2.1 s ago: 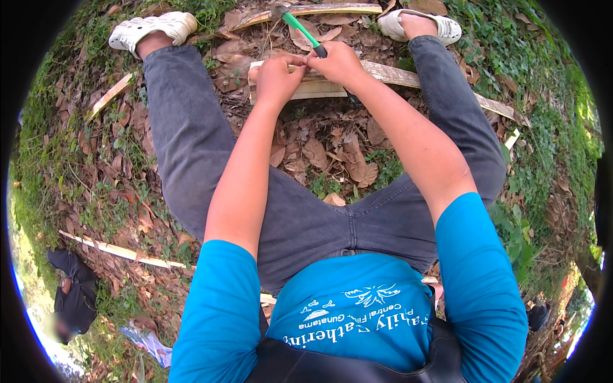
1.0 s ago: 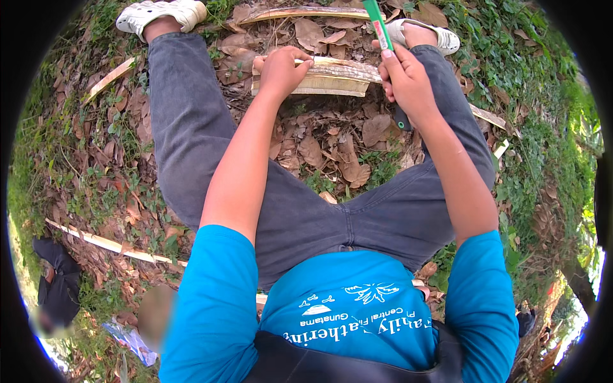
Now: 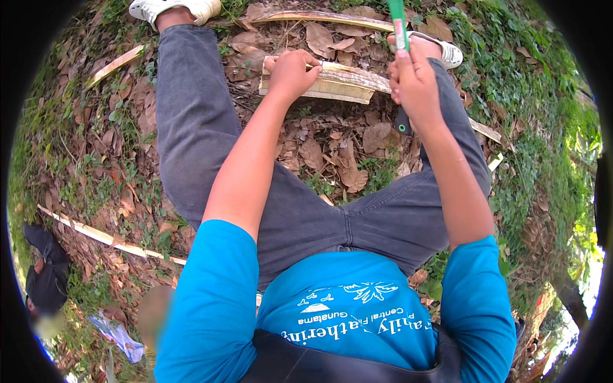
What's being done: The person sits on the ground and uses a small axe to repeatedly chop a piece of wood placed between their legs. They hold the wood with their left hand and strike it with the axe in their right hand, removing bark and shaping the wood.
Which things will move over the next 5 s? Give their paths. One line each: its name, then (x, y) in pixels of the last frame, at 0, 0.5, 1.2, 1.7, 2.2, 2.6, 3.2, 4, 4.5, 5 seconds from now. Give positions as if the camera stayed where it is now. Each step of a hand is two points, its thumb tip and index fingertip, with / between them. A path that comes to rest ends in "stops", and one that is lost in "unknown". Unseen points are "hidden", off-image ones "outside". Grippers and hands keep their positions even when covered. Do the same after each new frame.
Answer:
green-handled hammer: (401, 40) (414, 46) (394, 49) (368, 75) (374, 69) (373, 74) (378, 84) (366, 97) (396, 59) (422, 38)
long bark-covered wooden plank: (381, 83) (390, 87) (380, 84) (370, 80) (370, 80) (370, 81) (368, 91) (389, 91) (379, 87) (386, 90)
short pale wooden block: (322, 90) (322, 90) (322, 90) (322, 90) (322, 90) (322, 90) (314, 105) (313, 100) stops
left hand: (318, 69)/(315, 68) (317, 69)/(314, 68) (318, 69)/(317, 67) (314, 70)/(319, 67) (311, 73)/(319, 72) (311, 73)/(319, 72) (290, 104)/(287, 67) (301, 97)/(282, 56) stops
right hand: (391, 59)/(379, 52) (412, 54)/(399, 45) (387, 65)/(378, 61) (380, 69)/(376, 63) (375, 76)/(373, 73) (375, 82)/(371, 80) (380, 100)/(373, 87) (380, 101)/(378, 89) (382, 84)/(380, 64) (393, 58)/(391, 35)

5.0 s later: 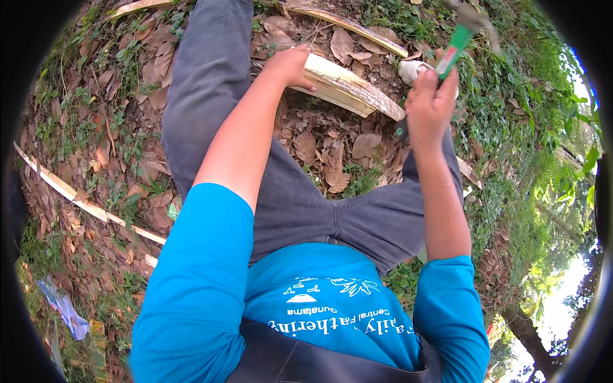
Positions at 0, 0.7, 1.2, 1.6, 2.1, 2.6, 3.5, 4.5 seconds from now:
green-handled hammer: (443, 69) (373, 104) (371, 116) (475, 108) (468, 115) (457, 114) (367, 133) (383, 120)
long bark-covered wooden plank: (388, 105) (393, 108) (396, 115) (391, 109) (390, 110) (390, 112) (390, 132) (387, 125)
short pale wooden block: (328, 94) (330, 97) (330, 97) (326, 97) (325, 98) (325, 100) (312, 117) hidden
left hand: (310, 89)/(307, 49) (312, 92)/(314, 51) (311, 92)/(315, 50) (310, 95)/(312, 52) (308, 94)/(312, 52) (303, 96)/(312, 54) (287, 120)/(297, 82) (294, 137)/(313, 99)
right hand: (415, 77)/(417, 59) (382, 111)/(383, 93) (382, 118)/(385, 101) (444, 100)/(454, 85) (437, 108)/(452, 93) (429, 105)/(441, 92) (361, 132)/(357, 132) (376, 122)/(372, 119)

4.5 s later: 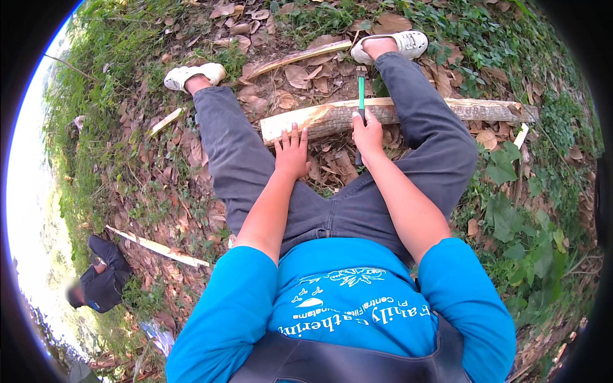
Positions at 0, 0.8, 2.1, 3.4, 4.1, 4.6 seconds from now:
green-handled hammer: (362, 110) (355, 114) (332, 132) (176, 282) (152, 283) (150, 285)
long bark-covered wooden plank: (381, 111) (378, 91) (367, 106) stops
short pale wooden block: hidden (307, 108) (297, 124) stops
left hand: (308, 164)/(303, 128) (293, 124)/(299, 92) (333, 154)/(328, 154) (178, 268)/(185, 266) (157, 277)/(164, 273) (149, 278)/(156, 275)
right hand: (355, 116)/(354, 115) (343, 122)/(348, 114) (324, 136)/(323, 137) (475, 53)/(465, 48) unknown

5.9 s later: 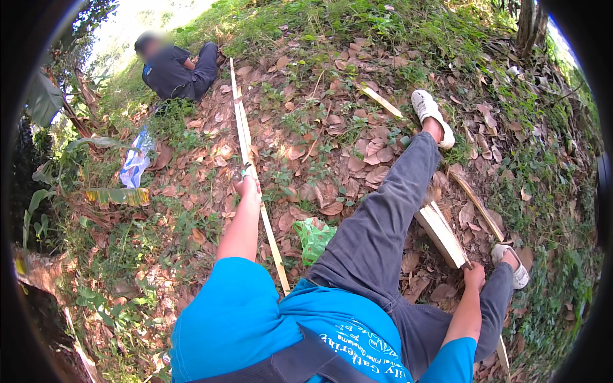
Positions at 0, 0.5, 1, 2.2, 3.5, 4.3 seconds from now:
green-handled hammer: (246, 172) (249, 175) (343, 172) (449, 271) (494, 273) (454, 280)
short pale wooden block: (439, 237) (438, 237) (440, 229) (443, 237) (442, 238) (455, 255)
left hand: (249, 176)/(253, 176) (257, 172)/(257, 172) (350, 199)/(349, 192) (416, 245)/(435, 219) (415, 244)/(435, 220) (330, 222)/(333, 215)
right hand: (466, 269)/(472, 262) (465, 267)/(471, 263) (455, 225)/(449, 224) (449, 268)/(444, 269) (495, 272)/(482, 267) (460, 271)/(446, 278)

